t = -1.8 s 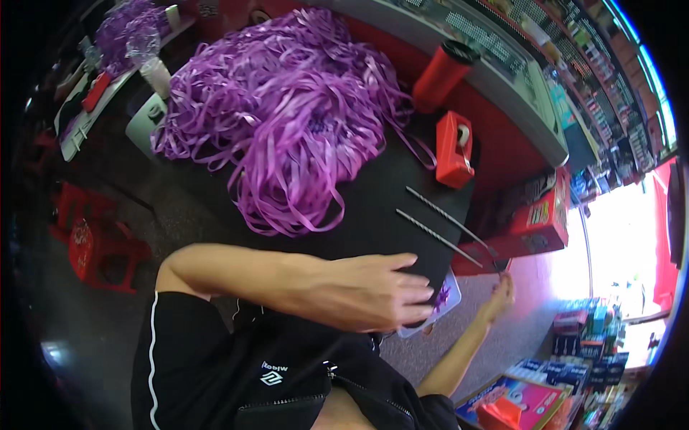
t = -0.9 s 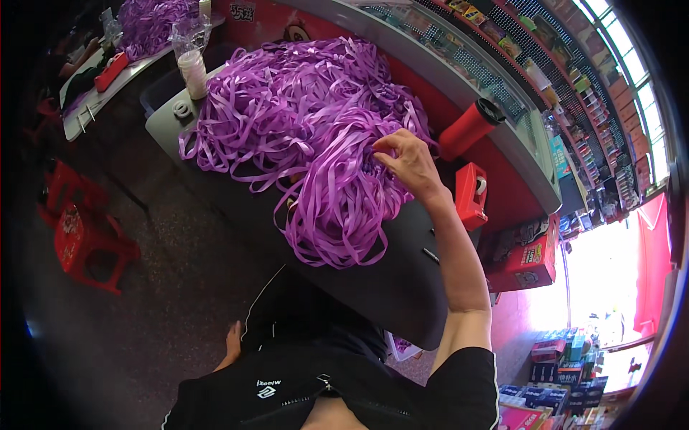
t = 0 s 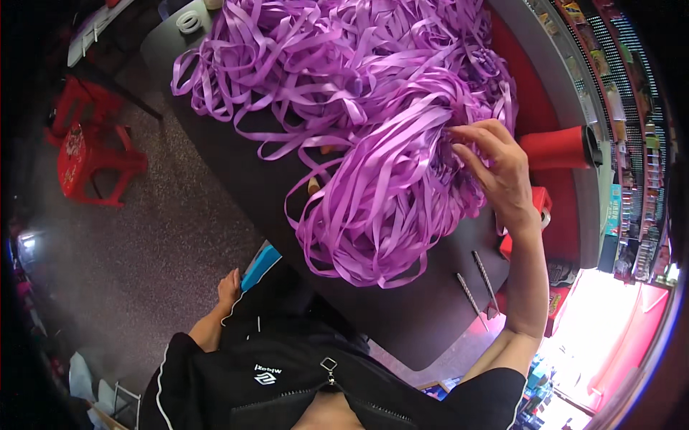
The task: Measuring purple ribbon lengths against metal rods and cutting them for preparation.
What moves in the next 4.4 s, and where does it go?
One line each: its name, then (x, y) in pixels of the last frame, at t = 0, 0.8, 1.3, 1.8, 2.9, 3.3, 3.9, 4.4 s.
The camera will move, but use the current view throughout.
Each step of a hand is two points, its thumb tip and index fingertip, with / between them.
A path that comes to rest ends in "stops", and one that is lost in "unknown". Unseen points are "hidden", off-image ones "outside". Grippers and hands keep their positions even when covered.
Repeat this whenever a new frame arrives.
purple ribbon strand: hidden hidden hidden hidden hidden hidden outside (209, 85)
left hand: (237, 272)/(239, 274) (237, 253)/(234, 247) (355, 243)/(359, 223) (427, 118)/(430, 84) unknown
right hand: (460, 153)/(460, 137) (355, 357)/(351, 353) (345, 279)/(369, 269) (351, 279)/(370, 271) (345, 283)/(366, 273) (400, 377)/(409, 356) (502, 168)/(489, 145) (532, 162)/(521, 152)

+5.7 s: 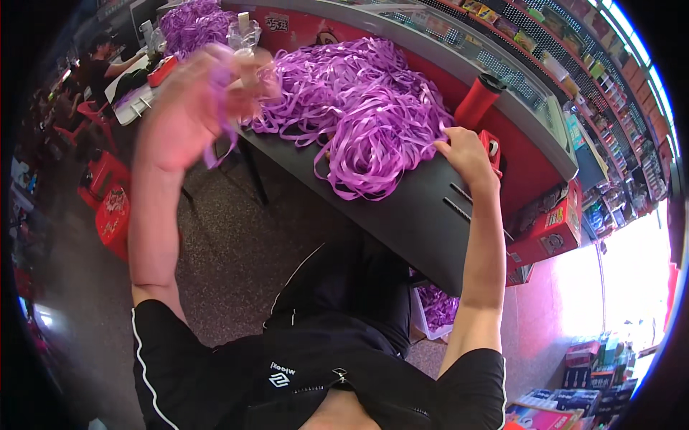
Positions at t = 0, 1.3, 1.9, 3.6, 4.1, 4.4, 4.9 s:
purple ribbon strand: (221, 102) (513, 249) (496, 234) (483, 241) (477, 241) (468, 245) (461, 258)
left hand: (204, 55)/(234, 67) (529, 234)/(532, 235) (503, 224)/(504, 220) (495, 226)/(494, 223) stops
right hand: (439, 139)/(447, 132) (527, 250)/(525, 247) (496, 241)/(495, 236) (496, 243)/(495, 237) (456, 256)/(456, 251) (434, 273)/(434, 270) (424, 291)/(428, 290)

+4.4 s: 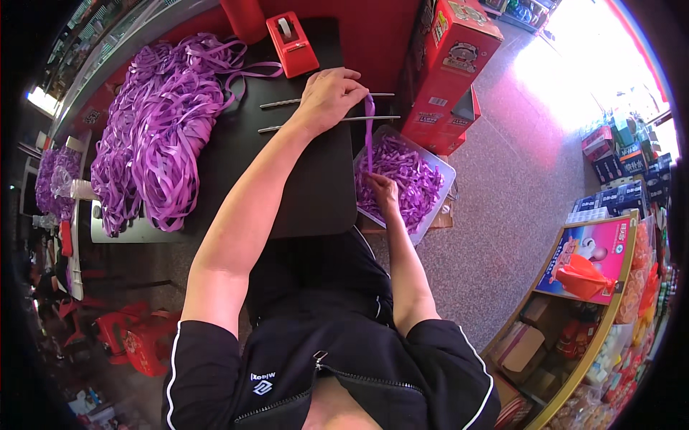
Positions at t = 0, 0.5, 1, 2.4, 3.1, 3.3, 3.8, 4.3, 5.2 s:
purple ribbon strand: (369, 131) (368, 152) (366, 161) (375, 171) (374, 174) (374, 177) (382, 180) (371, 42) (378, 112)
left hand: (365, 92)/(362, 92) (369, 93)/(362, 88) (365, 92)/(362, 88) (374, 94)/(372, 94) (374, 95)/(372, 92) (375, 95)/(370, 94) (370, 93)/(372, 93) (364, 96)/(371, 94) (353, 100)/(356, 96)
right hand: (369, 178)/(369, 174) (369, 206)/(372, 201) (368, 231)/(368, 225) (377, 267)/(375, 256) (380, 272)/(383, 250) (381, 276)/(373, 261) (409, 277)/(392, 250) outside (393, 125)/(387, 114)

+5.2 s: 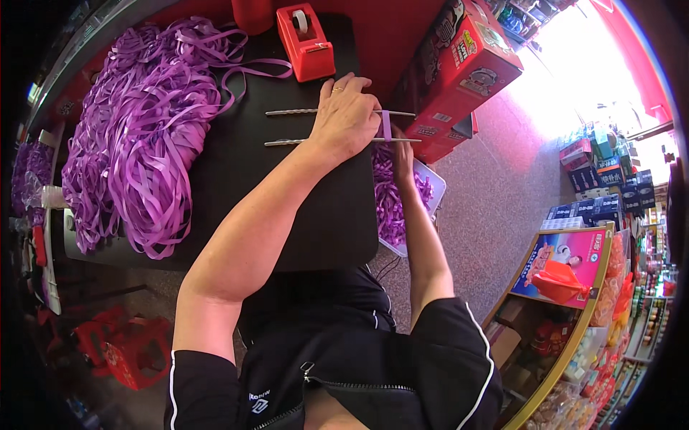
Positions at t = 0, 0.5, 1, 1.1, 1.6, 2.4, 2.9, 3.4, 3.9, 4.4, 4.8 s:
purple ribbon strand: (386, 125) (397, 171) (395, 159) (396, 163) (398, 152) (400, 141) (393, 104) (391, 124) stops
left hand: (370, 113)/(371, 109) (377, 111)/(382, 107) (381, 113)/(386, 107) (381, 113)/(386, 107) (379, 112)/(385, 107) (377, 111)/(383, 107) (377, 115)/(381, 107) (376, 111)/(383, 103) (371, 106)/(381, 95) (386, 125)/(391, 126) (351, 92)/(377, 104)
right hand: (396, 137)/(389, 124) (439, 236)/(422, 210) (451, 213)/(426, 173) (448, 222)/(422, 185) (478, 207)/(445, 172) (496, 175)/(467, 139) (428, 53)/(406, 45) (410, 132)/(401, 115) (428, 154)/(408, 139) (433, 124)/(409, 126) (420, 143)/(403, 136)

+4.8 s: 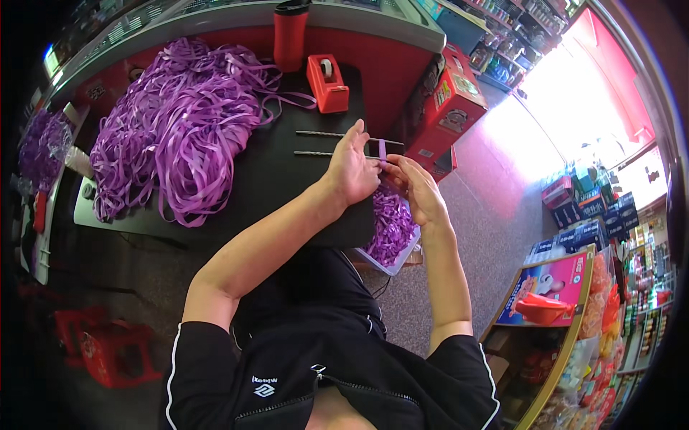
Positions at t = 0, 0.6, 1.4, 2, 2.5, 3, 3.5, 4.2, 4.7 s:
left hand: (358, 121)/(373, 135) (352, 124)/(376, 136) (353, 125)/(375, 134) (353, 126)/(378, 127) (352, 126)/(378, 123) (368, 131)/(380, 134) (371, 137)/(378, 137) (365, 135)/(371, 129) unknown
right hand: (403, 161)/(391, 157) (348, 74)/(350, 82) (353, 89)/(354, 98) (349, 95)/(348, 101) (349, 97)/(347, 103) (380, 137)/(380, 142) (398, 129)/(387, 136) (390, 138)/(388, 141) (385, 148)/(390, 153)

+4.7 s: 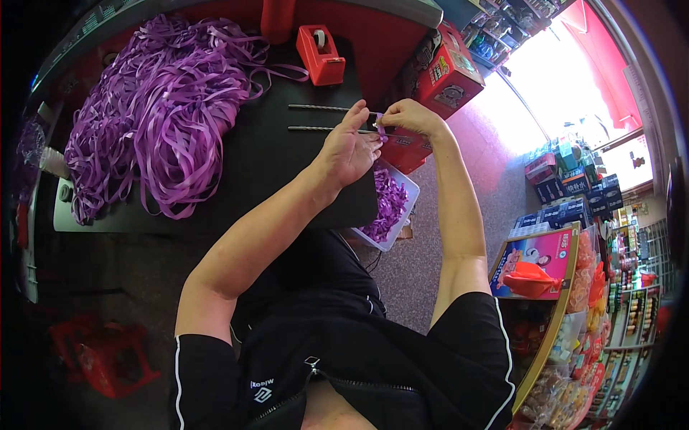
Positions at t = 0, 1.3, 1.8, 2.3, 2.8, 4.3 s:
right hand: (380, 122)/(384, 127) (375, 130)/(364, 126) (379, 129)/(367, 122) (381, 130)/(371, 127) (389, 125)/(378, 127) (375, 126)/(364, 128)

